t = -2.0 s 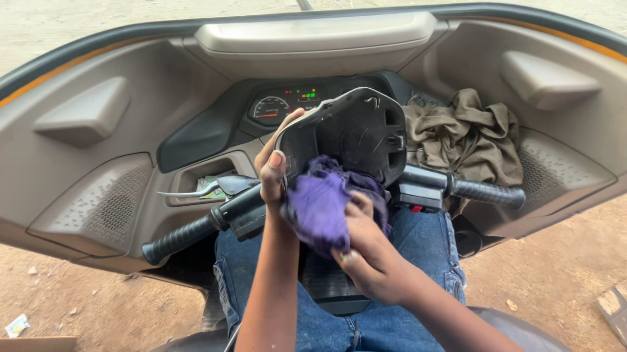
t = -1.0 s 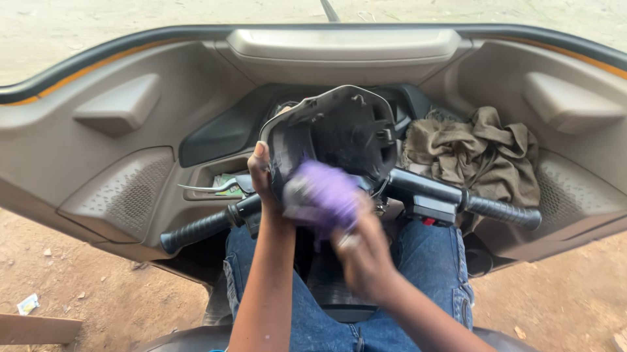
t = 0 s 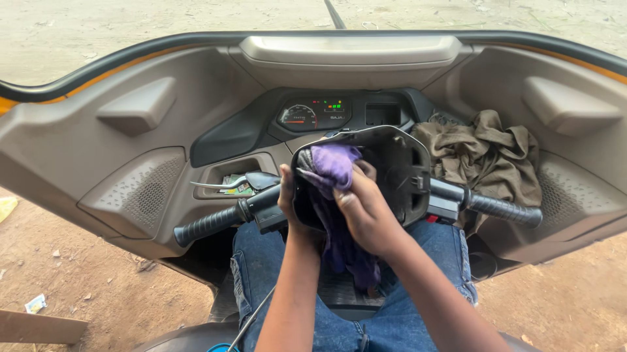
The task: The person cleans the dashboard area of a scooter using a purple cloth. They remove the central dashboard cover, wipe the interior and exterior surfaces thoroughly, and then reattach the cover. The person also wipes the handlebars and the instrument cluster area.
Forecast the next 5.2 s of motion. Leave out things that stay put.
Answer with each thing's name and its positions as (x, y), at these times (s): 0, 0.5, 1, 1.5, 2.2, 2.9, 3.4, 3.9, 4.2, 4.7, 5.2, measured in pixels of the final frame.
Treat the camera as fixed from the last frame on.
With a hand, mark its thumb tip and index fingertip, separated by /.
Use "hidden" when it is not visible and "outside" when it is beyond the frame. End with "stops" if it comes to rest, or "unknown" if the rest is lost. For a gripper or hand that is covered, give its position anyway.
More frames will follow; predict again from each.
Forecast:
black and beige plastic handlebar cover: (362, 179) (374, 176) (353, 173) (361, 178) (358, 173) (350, 181) (354, 171) (354, 173) (353, 175) (357, 175) (358, 179)
purple cloth: (333, 191) (342, 187) (322, 195) (336, 183) (327, 179) (331, 177) (319, 176) (319, 174) (320, 166) (319, 172) (323, 177)
left hand: (279, 164)/(314, 155) (288, 162)/(333, 161) (277, 167)/(308, 156) (285, 167)/(311, 157) (285, 172)/(316, 159) (281, 181)/(308, 164) (286, 176)/(305, 167) (283, 177)/(307, 160) (279, 177)/(303, 162) (285, 175)/(309, 161) (287, 173)/(306, 165)
right hand: (338, 191)/(332, 193) (350, 186)/(336, 174) (334, 224)/(321, 212) (342, 203)/(340, 200) (329, 209)/(320, 199) (321, 202)/(318, 186) (319, 207)/(315, 195) (316, 205)/(306, 194) (318, 205)/(312, 195) (315, 206)/(316, 195) (320, 201)/(317, 187)

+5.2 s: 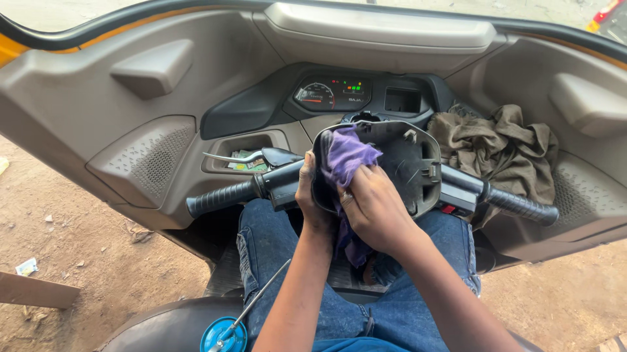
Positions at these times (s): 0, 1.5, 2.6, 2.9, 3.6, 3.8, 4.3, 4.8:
purple cloth: (347, 164) (356, 161) (357, 160) (362, 162) (371, 152) (354, 157) (358, 154) (362, 157)
right hand: (341, 189)/(339, 175) (345, 175)/(337, 166) (340, 188)/(346, 179) (346, 186)/(353, 172) (355, 174)/(361, 162) (343, 188)/(346, 174) (344, 177)/(350, 166) (355, 166)/(358, 154)

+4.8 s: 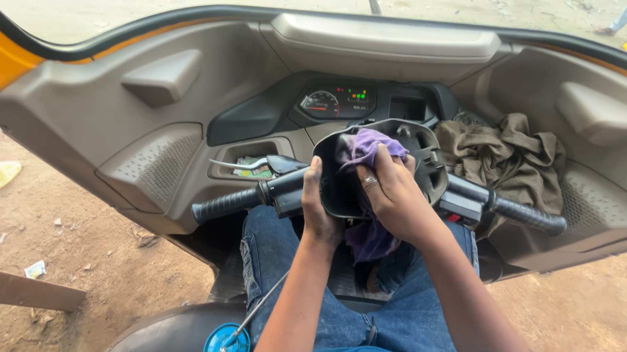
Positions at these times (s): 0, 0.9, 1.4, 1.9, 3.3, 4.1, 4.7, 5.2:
black and beige plastic handlebar cover: (380, 169) (357, 161) (369, 150) (358, 154) (319, 166) (253, 168) (264, 165) (271, 164)
purple cloth: (367, 161) (458, 176) (365, 175) (364, 172) (346, 162) (290, 181) (299, 181) (307, 181)
left hand: (311, 159)/(337, 151) (313, 175)/(315, 123) (340, 189)/(340, 123) (314, 190)/(325, 121) (266, 172)/(287, 161) (189, 183)/(214, 155) (205, 181)/(231, 160) (212, 179)/(237, 164)
right hand: (361, 169)/(363, 158) (521, 149)/(511, 140) (346, 199)/(353, 178) (342, 194)/(348, 172) (315, 196)/(308, 169) (401, 199)/(406, 200) (402, 194)/(399, 200) (405, 195)/(397, 201)

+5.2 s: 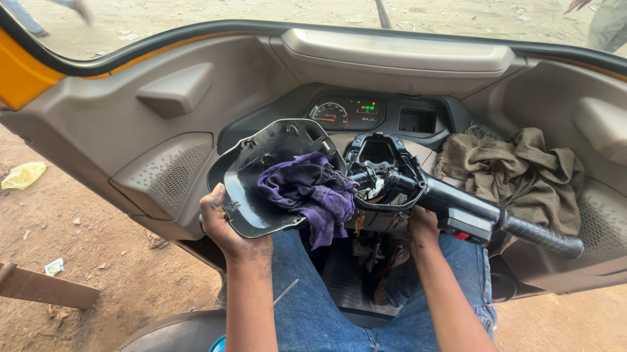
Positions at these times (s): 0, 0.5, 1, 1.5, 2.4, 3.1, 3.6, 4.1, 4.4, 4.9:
black and beige plastic handlebar cover: (274, 176) (287, 178) (283, 183) (285, 180) (293, 180) (320, 180) (353, 183) (342, 182) (330, 176) (360, 182)
purple cloth: (310, 194) (321, 198) (318, 202) (320, 200) (326, 201) (341, 205) (339, 187) (325, 162) (345, 160) (331, 171)
left hand: (215, 192)/(240, 176) (225, 190)/(251, 179) (223, 191)/(251, 167) (226, 189)/(252, 173) (233, 190)/(260, 177) (268, 179)/(287, 145) (298, 182)/(318, 143) (296, 186)/(311, 152) (277, 190)/(296, 150) (304, 201)/(319, 149)
right hand: (415, 205)/(407, 211) (415, 204)/(406, 208) (405, 205)/(410, 203) (414, 203)/(407, 209) (411, 204)/(406, 209) (391, 240)/(390, 238) (346, 201)/(346, 185) (335, 174)/(323, 158) (351, 179)/(351, 159) (335, 187)/(328, 170)

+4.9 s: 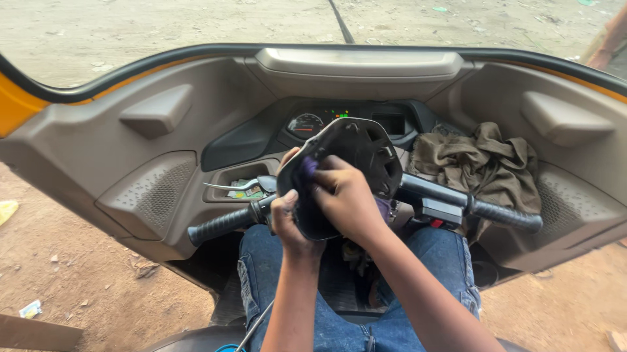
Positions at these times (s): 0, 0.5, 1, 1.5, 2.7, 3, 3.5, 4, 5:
black and beige plastic handlebar cover: (339, 176) (362, 189) (344, 178) (333, 181) (361, 164) (355, 161) (335, 166) (326, 172) (318, 175)
purple cloth: (312, 170) (354, 138) (309, 160) (313, 179) (336, 167) (406, 164) (410, 162) (356, 177) (387, 177)
left hand: (289, 198)/(299, 151) (306, 204)/(318, 164) (279, 199)/(307, 174) (276, 195)/(297, 181) (318, 179)/(342, 164) (316, 170)/(334, 159) (298, 174)/(302, 127) (294, 185)/(297, 137) (292, 179)/(288, 142)
right hand: (317, 184)/(309, 170) (344, 169)/(355, 135) (318, 196)/(311, 159) (315, 197)/(319, 188) (346, 187)/(335, 180) (410, 149)/(408, 145) (441, 117)/(427, 119) (345, 206)/(340, 189) (426, 159)/(424, 152)

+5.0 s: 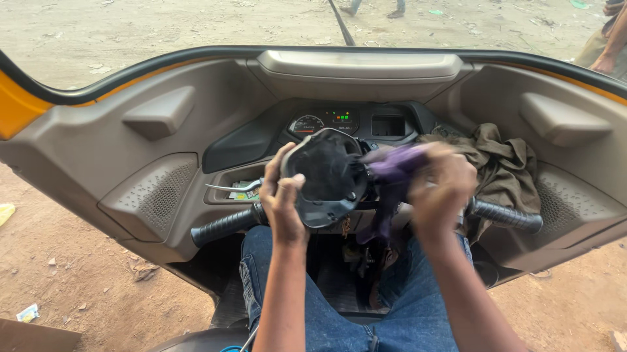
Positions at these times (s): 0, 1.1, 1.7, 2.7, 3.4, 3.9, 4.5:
black and beige plastic handlebar cover: (324, 177) (307, 181) (306, 181) (325, 185) (333, 181) (337, 186) (334, 187)
purple cloth: (392, 179) (364, 181) (360, 194) (353, 182) (359, 174) (367, 184) (373, 175)
left hand: (299, 181)/(293, 145) (276, 179)/(276, 147) (274, 181)/(274, 148) (300, 180)/(295, 148) (303, 192)/(302, 158) (303, 190)/(306, 159) (301, 189)/(309, 159)
right hand: (430, 161)/(428, 154) (385, 165)/(407, 129) (359, 174)/(363, 173) (347, 214)/(327, 198) (372, 211)/(341, 197) (385, 223)/(349, 214) (377, 204)/(358, 185)

